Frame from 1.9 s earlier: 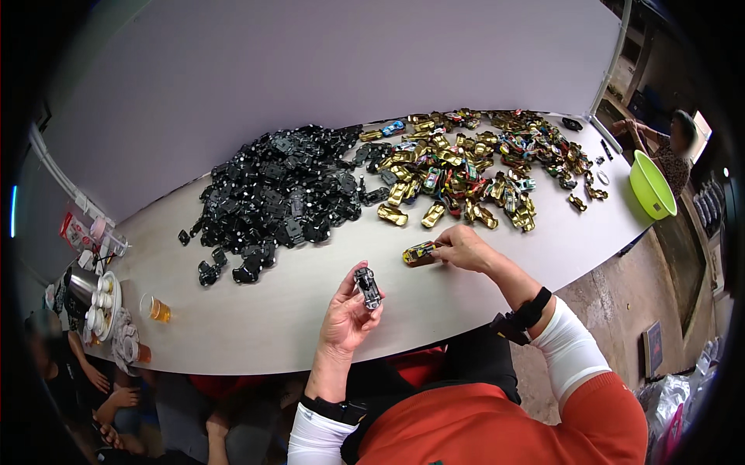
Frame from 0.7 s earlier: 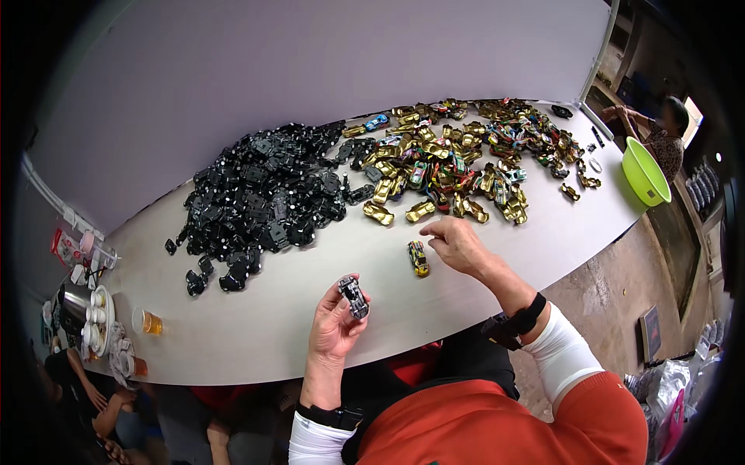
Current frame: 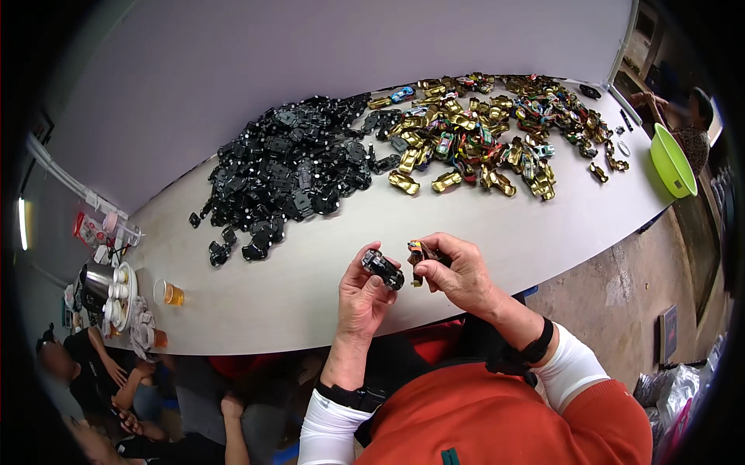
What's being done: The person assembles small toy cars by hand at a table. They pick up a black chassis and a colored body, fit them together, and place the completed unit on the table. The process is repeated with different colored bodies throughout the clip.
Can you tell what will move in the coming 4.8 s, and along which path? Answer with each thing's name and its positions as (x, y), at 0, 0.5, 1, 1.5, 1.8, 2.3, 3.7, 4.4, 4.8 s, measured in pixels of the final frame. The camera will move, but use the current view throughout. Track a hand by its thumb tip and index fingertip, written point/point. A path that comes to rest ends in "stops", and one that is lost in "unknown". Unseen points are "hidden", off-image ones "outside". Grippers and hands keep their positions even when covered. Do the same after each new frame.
black toy car chassis: (383, 269) (396, 272) (404, 281) (403, 290) (407, 292) (416, 296) (423, 301) stops
gold and yellow toy car body: (417, 259) (419, 267) (413, 281) (414, 287) (416, 291) (422, 293) (427, 294) (436, 309) (436, 304)
left hand: (380, 276)/(376, 243) (397, 283)/(389, 247) (403, 290)/(398, 260) (411, 307)/(398, 277) (413, 309)/(402, 277) (423, 311)/(414, 284) (425, 312)/(416, 286) (422, 322)/(416, 289) (426, 320)/(420, 288)
right hand: (416, 264)/(414, 253) (415, 277)/(417, 259) (411, 298)/(407, 265) (415, 308)/(412, 272) (418, 309)/(415, 275) (421, 319)/(417, 277) (432, 310)/(431, 286) (432, 326)/(423, 298) (433, 322)/(427, 294)

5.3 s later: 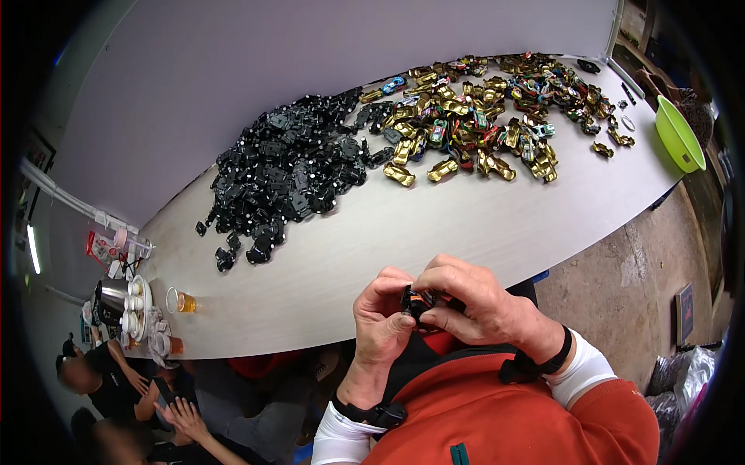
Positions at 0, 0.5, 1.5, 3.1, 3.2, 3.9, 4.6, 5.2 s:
black toy car chassis: (412, 303) (415, 303) (399, 283) (407, 293) (406, 293) (402, 301) (401, 298) (407, 297)
gold and yellow toy car body: (420, 301) (418, 297) (406, 278) (415, 287) (414, 285) (410, 298) (409, 292) (417, 291)
small dark-handled screwdriver: hidden hidden hidden (447, 276) (447, 275) (444, 295) (443, 289) (449, 294)
left hand: (416, 320)/(411, 286) (417, 314)/(410, 277) (389, 279)/(397, 271) (399, 289)/(417, 287) (398, 289)/(413, 287) (401, 305)/(405, 287) (403, 302)/(405, 285) (412, 301)/(406, 283)
right hand: (427, 319)/(417, 291) (424, 315)/(426, 280) (425, 280)/(413, 278) (423, 290)/(418, 280) (424, 289)/(419, 281) (429, 301)/(436, 303) (427, 299)/(433, 296) (429, 298)/(444, 297)

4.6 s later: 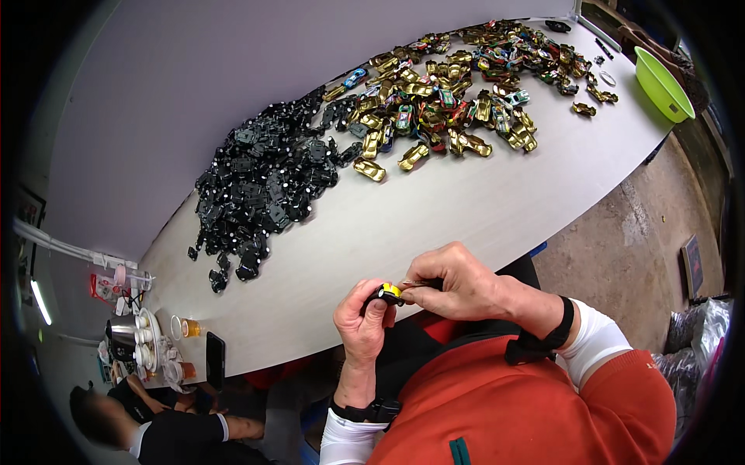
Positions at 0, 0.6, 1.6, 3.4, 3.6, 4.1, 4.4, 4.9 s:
black toy car chassis: (383, 298) (389, 297) (383, 296) (386, 282) (384, 286) (393, 289) (401, 278) (396, 291)
gold and yellow toy car body: (390, 291) (398, 288) (393, 296) (384, 272) (384, 276) (393, 280) (409, 276) (397, 298)
small dark-handled screwdriver: (424, 284) (429, 288) (419, 293) hidden (426, 260) (421, 276) (430, 268) (428, 276)
left hand: (385, 302)/(386, 284) (394, 300)/(385, 282) (377, 311)/(381, 284) (394, 290)/(384, 263) (394, 290)/(385, 269) (393, 297)/(387, 272) (405, 293)/(404, 277) (381, 278)/(397, 279)
right hand: (409, 296)/(414, 292) (409, 296)/(424, 292) (397, 302)/(391, 289) (404, 251)/(402, 266) (403, 280)/(401, 261) (403, 294)/(390, 268) (408, 293)/(409, 268) (410, 294)/(394, 275)

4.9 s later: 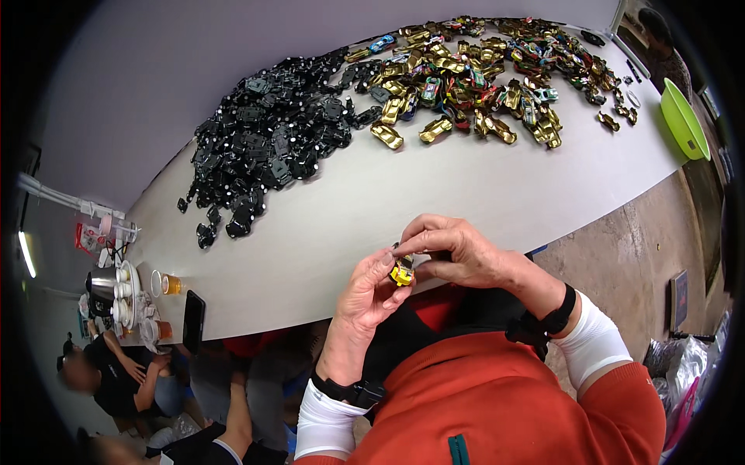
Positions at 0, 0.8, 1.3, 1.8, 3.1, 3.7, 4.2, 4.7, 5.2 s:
black toy car chassis: (402, 267) (393, 259) (394, 264) (393, 268) (396, 275) (411, 278) (411, 271) (405, 284) (410, 284)
gold and yellow toy car body: (402, 274) (404, 253) (406, 259) (399, 262) (401, 270) (415, 272) (415, 266) (405, 274) (409, 273)
left hand: (387, 251)/(403, 255) (404, 273)/(395, 237) (400, 273)/(397, 241) (403, 279)/(394, 246) (407, 286)/(393, 248) (405, 284)/(406, 252) (416, 285)/(402, 260) (399, 281)/(394, 275) (398, 279)/(395, 279)
right hand: (417, 272)/(402, 250) (408, 266)/(400, 241) (409, 273)/(393, 250) (409, 278)/(396, 251) (409, 284)/(402, 261) (420, 286)/(413, 262) (426, 281)/(417, 259) (416, 287)/(403, 268) (426, 278)/(406, 266)

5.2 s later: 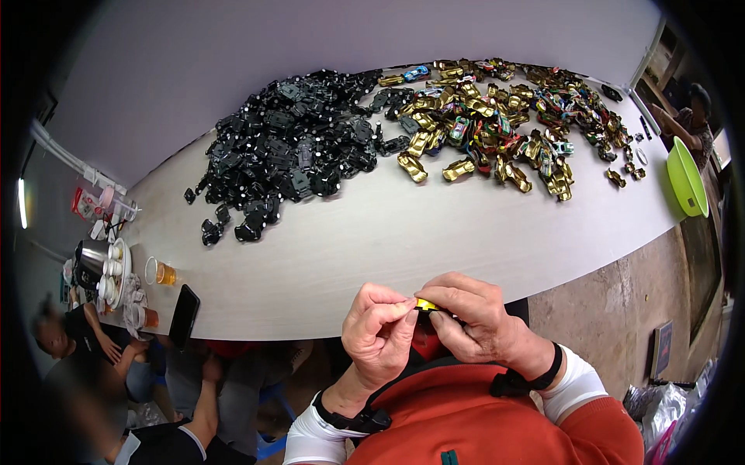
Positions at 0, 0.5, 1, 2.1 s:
black toy car chassis: (425, 315) (423, 310) (420, 300) (414, 291)
gold and yellow toy car body: (425, 305) (423, 299) (422, 286) (421, 283)
left hand: (413, 309)/(411, 309) (414, 301)/(411, 301) (411, 286)/(410, 284) (429, 299)/(418, 267)
right hand: (439, 312)/(424, 298) (436, 303)/(423, 295) (430, 289)/(425, 284) (422, 289)/(422, 277)

